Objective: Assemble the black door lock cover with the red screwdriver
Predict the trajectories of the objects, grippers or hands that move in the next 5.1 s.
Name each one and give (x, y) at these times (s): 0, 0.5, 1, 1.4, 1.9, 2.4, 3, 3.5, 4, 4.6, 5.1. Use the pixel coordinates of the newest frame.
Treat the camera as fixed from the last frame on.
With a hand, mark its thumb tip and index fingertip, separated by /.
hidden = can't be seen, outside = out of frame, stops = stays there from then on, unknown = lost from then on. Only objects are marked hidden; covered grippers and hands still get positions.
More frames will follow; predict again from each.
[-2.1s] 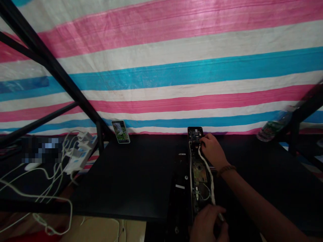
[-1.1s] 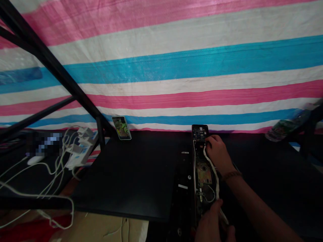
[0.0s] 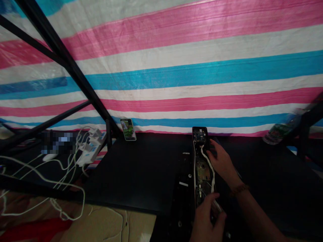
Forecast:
black door lock cover plate: (183, 188) (183, 188) (183, 188) (183, 188) (185, 185) (184, 181) (199, 193) (207, 188) (213, 183) (206, 171) (210, 185)
white lock cable: (213, 179) (213, 183) (222, 179) (222, 181) (223, 179) (234, 176) (212, 164) (202, 187) (209, 178) (209, 182) (205, 174)
left hand: (223, 217)/(218, 197) (228, 230)/(211, 187) (182, 182)/(183, 171) (180, 186)/(185, 180) (185, 163)/(186, 158) (183, 161)/(185, 160) (185, 176)/(187, 172) (196, 169)/(195, 163) (207, 161)/(209, 156) (204, 198)/(217, 196) (193, 196)/(204, 194)
right hand: (208, 151)/(209, 141) (215, 200)/(208, 194) (229, 190)/(221, 191) (227, 189)/(221, 190) (229, 190)/(221, 187) (235, 186)/(231, 176) (203, 174)/(197, 171) (209, 180)/(199, 179) (217, 180)/(210, 178) (214, 180)/(208, 178) (216, 183)/(211, 182)

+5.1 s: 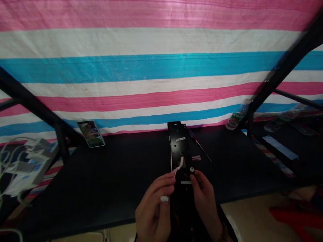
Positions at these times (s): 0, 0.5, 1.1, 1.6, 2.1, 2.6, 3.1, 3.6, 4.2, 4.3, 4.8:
black door lock cover plate: (184, 179) (180, 159) (180, 165) (179, 166) stops
white lock cable: (175, 171) (187, 178) (183, 174) stops
left hand: (165, 197)/(175, 192) (195, 226)/(208, 228) (171, 170)/(171, 163) (174, 169)/(170, 162) (174, 165)/(174, 162) (176, 165)/(178, 163) (175, 169)/(176, 163) (178, 175)/(173, 162) (175, 176)/(171, 163) (164, 174)/(166, 168) (144, 167)/(145, 164)
right hand: (190, 175)/(186, 175) (187, 154)/(183, 150) (187, 158)/(183, 151) (185, 160)/(185, 149) (183, 158)/(185, 149) (183, 152)/(181, 149) (179, 145)/(178, 147) (176, 139)/(176, 141) (181, 145)/(181, 145) (187, 146)/(186, 145) (188, 151)/(185, 152)

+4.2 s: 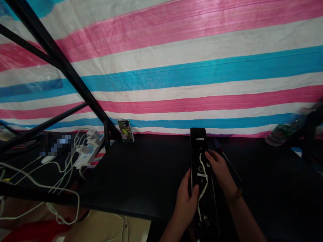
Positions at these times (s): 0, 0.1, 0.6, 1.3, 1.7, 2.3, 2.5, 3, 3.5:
red screwdriver with translucent handle: (224, 154) (224, 154) (224, 154) (224, 154) (227, 153) (250, 199) (244, 208) (249, 209) (253, 207)
left hand: (196, 185)/(193, 170) (185, 179)/(187, 174) (166, 167)/(166, 164) (170, 165)/(170, 165) (166, 163)/(167, 162) (180, 175)/(178, 174) (181, 177)/(177, 177) (184, 180)/(179, 179) (187, 180)/(182, 178)
right hand: (206, 153)/(205, 152) (213, 156)/(211, 154) (213, 162)/(210, 161) (231, 157)/(232, 153) (226, 155)/(227, 159) (233, 190)/(224, 187) (229, 199)/(218, 195) (232, 201)/(224, 196) (239, 201)/(229, 196)

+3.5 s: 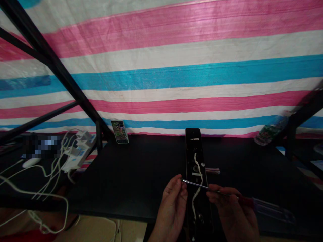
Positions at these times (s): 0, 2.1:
red screwdriver with translucent handle: (242, 200) (245, 192)
small screw: (182, 179) (193, 203)
left hand: (182, 180)/(177, 178) (193, 207)/(196, 205)
right hand: (230, 197)/(222, 193) (234, 195)/(230, 196)

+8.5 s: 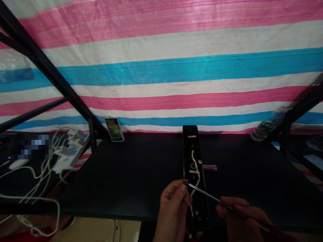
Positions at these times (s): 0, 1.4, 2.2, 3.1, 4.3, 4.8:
red screwdriver with translucent handle: (250, 219) (213, 109) (211, 110) (210, 112) (205, 111) (204, 113)
left hand: (185, 185)/(186, 183) (187, 183)/(182, 170) stops
right hand: (254, 220)/(242, 209) (205, 113)/(203, 118) (204, 113)/(202, 118) (203, 114)/(201, 119) (198, 115)/(200, 116) (197, 115)/(200, 117)

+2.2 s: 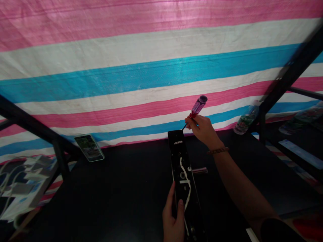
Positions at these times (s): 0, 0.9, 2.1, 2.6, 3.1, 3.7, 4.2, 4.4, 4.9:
red screwdriver with translucent handle: (193, 115) (191, 117) (187, 116) (186, 118) (188, 116) (191, 115) (187, 115) (185, 116) (184, 116)
left hand: (180, 198)/(174, 183) (181, 198)/(174, 183) (181, 198)/(175, 183) (180, 198)/(175, 183) (170, 147)/(164, 142) (179, 133)/(173, 132) stops
right hand: (186, 119)/(185, 123) (185, 120)/(184, 125) (180, 121)/(183, 122) (180, 122)/(183, 123) (182, 121)/(183, 122) (183, 119)/(183, 118) (181, 121)/(181, 119) stops

